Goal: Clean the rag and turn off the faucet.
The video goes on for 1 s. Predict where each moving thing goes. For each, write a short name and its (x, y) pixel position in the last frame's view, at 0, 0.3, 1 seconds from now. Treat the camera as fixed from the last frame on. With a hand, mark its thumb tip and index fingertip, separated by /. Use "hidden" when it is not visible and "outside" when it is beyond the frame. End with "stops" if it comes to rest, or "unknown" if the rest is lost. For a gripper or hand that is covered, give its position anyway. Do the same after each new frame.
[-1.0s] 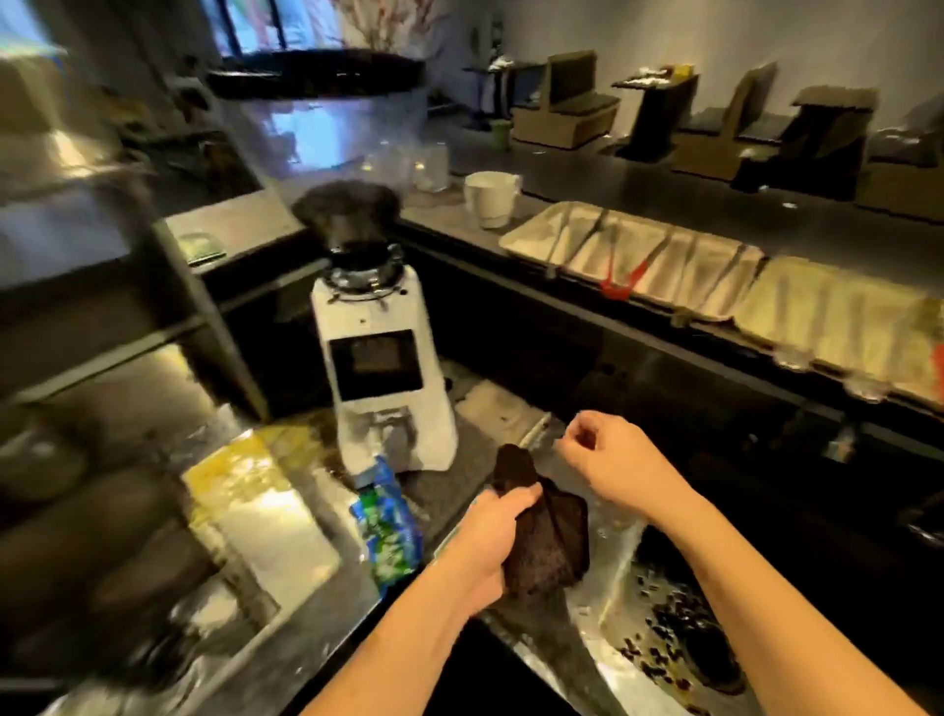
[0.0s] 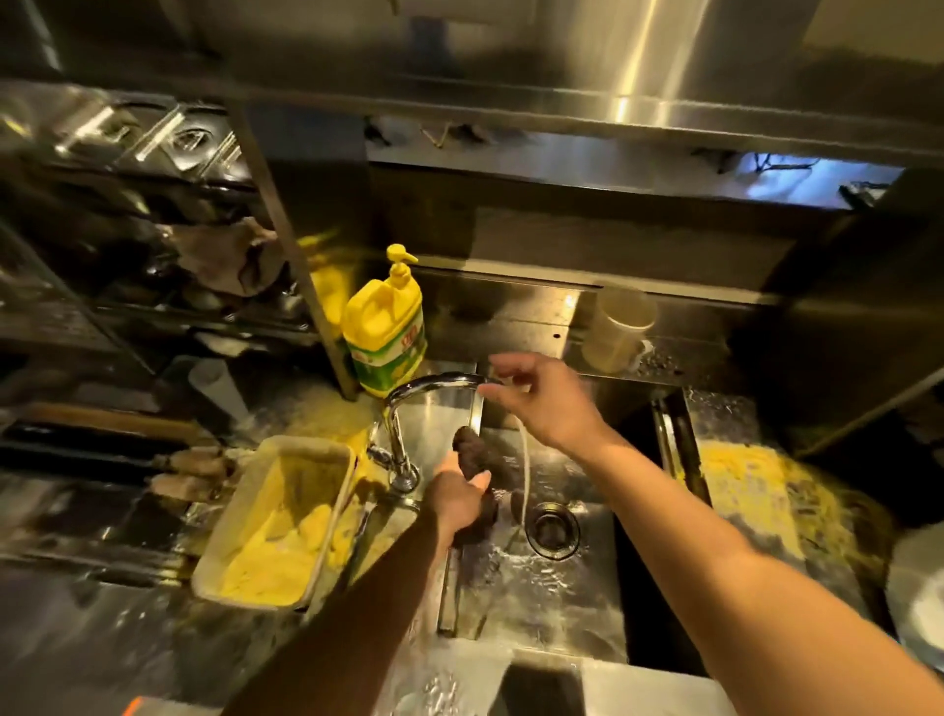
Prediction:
dark brown rag: (474, 469) (460, 436) (444, 418)
left hand: (488, 475)/(477, 464) (470, 412)/(454, 404) (426, 442)/(403, 425)
right hand: (477, 389)/(488, 361) (478, 386)/(479, 377) (471, 388)/(471, 381)

